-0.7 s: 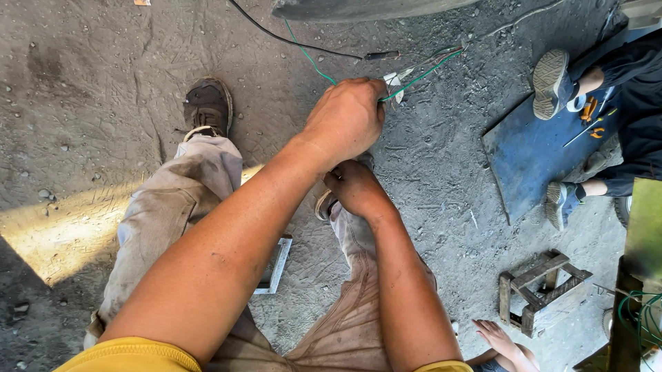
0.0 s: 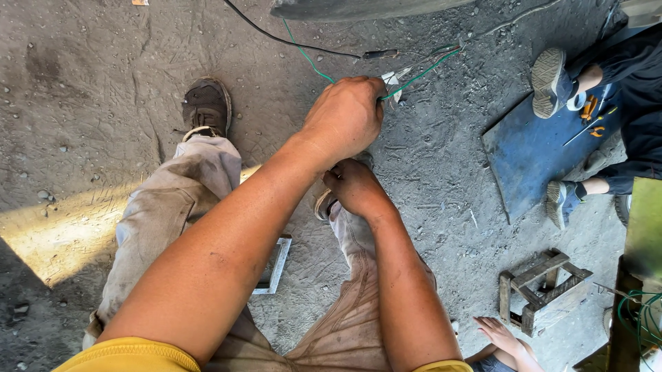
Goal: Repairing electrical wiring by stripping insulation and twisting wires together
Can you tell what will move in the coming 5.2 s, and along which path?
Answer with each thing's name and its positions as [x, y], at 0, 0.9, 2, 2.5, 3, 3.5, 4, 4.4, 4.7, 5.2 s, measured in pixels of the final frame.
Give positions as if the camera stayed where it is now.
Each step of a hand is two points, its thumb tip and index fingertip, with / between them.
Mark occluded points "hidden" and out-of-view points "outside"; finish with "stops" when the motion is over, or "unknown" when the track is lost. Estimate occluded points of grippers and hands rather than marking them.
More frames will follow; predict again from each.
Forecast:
thin green wire: [386, 98] [385, 96] [385, 97] [387, 97] [386, 98] [388, 99] [385, 98] [385, 99] [390, 102] [400, 126]
left hand: [376, 105]/[378, 106] [371, 100]/[378, 103] [374, 103]/[379, 104] [374, 103]/[378, 105] [374, 106]/[376, 104] [375, 107]/[377, 105] [373, 105]/[373, 104] [371, 107]/[372, 106] [374, 111]/[376, 108] [389, 130]/[386, 127]
right hand: [324, 177]/[329, 175] [324, 175]/[329, 174] [327, 171]/[329, 173] [333, 176]/[335, 170] [333, 169]/[330, 180] [330, 171]/[333, 175] [327, 169]/[330, 171] [331, 170]/[334, 173] [375, 151]/[374, 145] [463, 108]/[461, 105]

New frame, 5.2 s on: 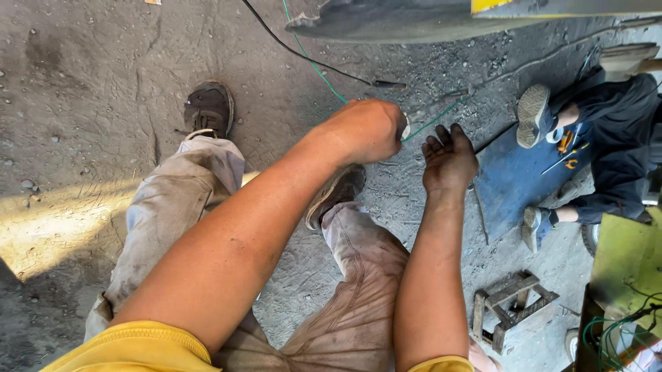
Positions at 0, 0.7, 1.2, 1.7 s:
thin green wire: [404, 139] [404, 163] [410, 146] [415, 145]
left hand: [395, 142]/[391, 140] [385, 160]/[394, 156] [400, 148]/[396, 141] [412, 156]/[410, 151]
right hand: [458, 130]/[456, 127] [488, 114]/[484, 113] [497, 124]/[495, 123] [497, 121]/[496, 121]

